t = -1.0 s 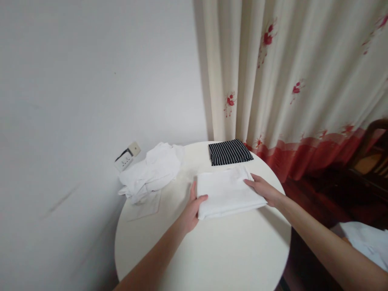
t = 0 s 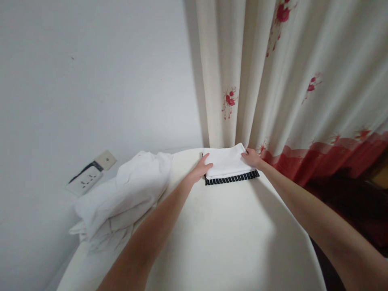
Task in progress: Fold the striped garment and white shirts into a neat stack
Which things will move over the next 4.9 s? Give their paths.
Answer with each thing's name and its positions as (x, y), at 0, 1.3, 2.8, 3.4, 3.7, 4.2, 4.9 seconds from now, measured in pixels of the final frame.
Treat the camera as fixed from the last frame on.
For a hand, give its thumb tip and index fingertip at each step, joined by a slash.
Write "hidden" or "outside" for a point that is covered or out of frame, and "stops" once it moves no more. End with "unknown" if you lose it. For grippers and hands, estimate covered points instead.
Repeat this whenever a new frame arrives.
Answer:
folded white shirt: (228, 162) (227, 169) stops
white button-up shirt: (129, 188) (129, 188) (129, 188) (131, 196) (121, 196) (139, 205) (147, 206)
left hand: (214, 164)/(209, 154) (204, 176)/(203, 168) (141, 219)/(149, 210) (106, 218)/(100, 212) (122, 216)/(127, 207) (170, 234)/(175, 219) (130, 220)/(140, 207)
right hand: (241, 154)/(240, 153) (269, 160)/(264, 158) (228, 203)/(234, 189) (227, 206)/(234, 190) (227, 206)/(232, 191) (227, 207)/(232, 192) (226, 207)/(229, 194)

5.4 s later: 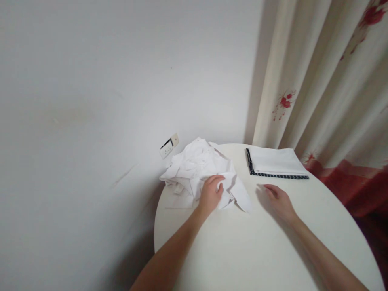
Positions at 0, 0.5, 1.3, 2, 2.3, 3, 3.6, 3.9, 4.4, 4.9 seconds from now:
white button-up shirt: (207, 175) (210, 174) (214, 173) (234, 164) (246, 169) (252, 172) (253, 187) (252, 210) (241, 240) (239, 238)
left hand: (220, 186)/(226, 180) (198, 185)/(197, 176) (215, 179)/(218, 177) (224, 195)/(227, 179) (227, 196)/(232, 186) (211, 184)/(215, 188) (239, 233)/(246, 223) (235, 260)/(230, 260) (212, 192)/(215, 184) (168, 189)/(173, 191)
right hand: (266, 189)/(263, 187) (234, 218)/(224, 207) (255, 193)/(254, 181) (296, 153)/(292, 147) (306, 173)/(307, 163) (292, 202)/(284, 202) (287, 229)/(281, 234) (286, 274)/(286, 284) (266, 198)/(262, 197) (277, 191)/(273, 195)

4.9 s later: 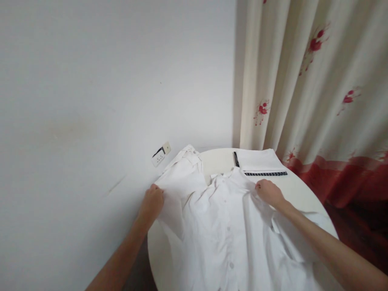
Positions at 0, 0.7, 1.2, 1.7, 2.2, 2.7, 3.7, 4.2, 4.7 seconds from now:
white button-up shirt: (227, 233) (229, 226) (233, 226) (237, 215) (236, 218) (234, 207) (233, 213) (237, 220) (236, 220)
left hand: (161, 195)/(165, 197) (208, 194)/(209, 193) (217, 202)/(217, 203) (202, 173)/(203, 170) (213, 166)/(210, 165) (203, 156)/(204, 153) (173, 193)/(174, 188) (156, 205)/(156, 200) (173, 224)/(175, 210)
right hand: (259, 188)/(257, 191) (250, 182)/(250, 185) (261, 175)/(260, 181) (270, 161)/(267, 166) (254, 178)/(252, 169) (277, 149)/(275, 151) unknown

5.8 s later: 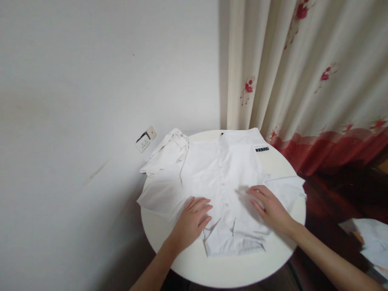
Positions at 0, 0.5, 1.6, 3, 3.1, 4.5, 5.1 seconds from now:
left hand: (207, 218)/(213, 210) (198, 212)/(203, 201) (173, 192)/(175, 185) (186, 143)/(184, 142) (182, 142)/(182, 142) (212, 179)/(215, 169) (158, 177)/(158, 175)
right hand: (253, 202)/(245, 196) (250, 211)/(245, 193) (241, 202)/(238, 190) (241, 199)/(236, 188) (241, 199)/(237, 188) (241, 200)/(237, 187) (241, 202)/(238, 189)

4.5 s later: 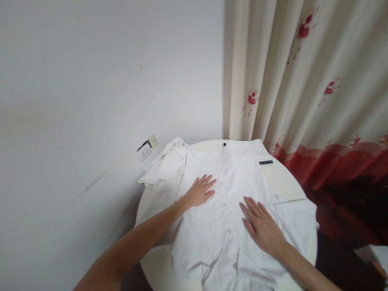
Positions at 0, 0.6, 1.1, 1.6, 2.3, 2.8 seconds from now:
white button-up shirt: (226, 212) (226, 213) (225, 213) (225, 219) (226, 215) (218, 219)
left hand: (214, 193)/(217, 182) (157, 189)/(158, 187) (141, 190)/(136, 196) (127, 174)/(123, 182) (161, 211)/(162, 204) (151, 214)/(150, 216)
right hand: (245, 220)/(240, 204) (245, 222)/(241, 206) (246, 223)/(242, 207) (246, 222)/(242, 207) (245, 214)/(241, 206) (187, 181)/(183, 178)

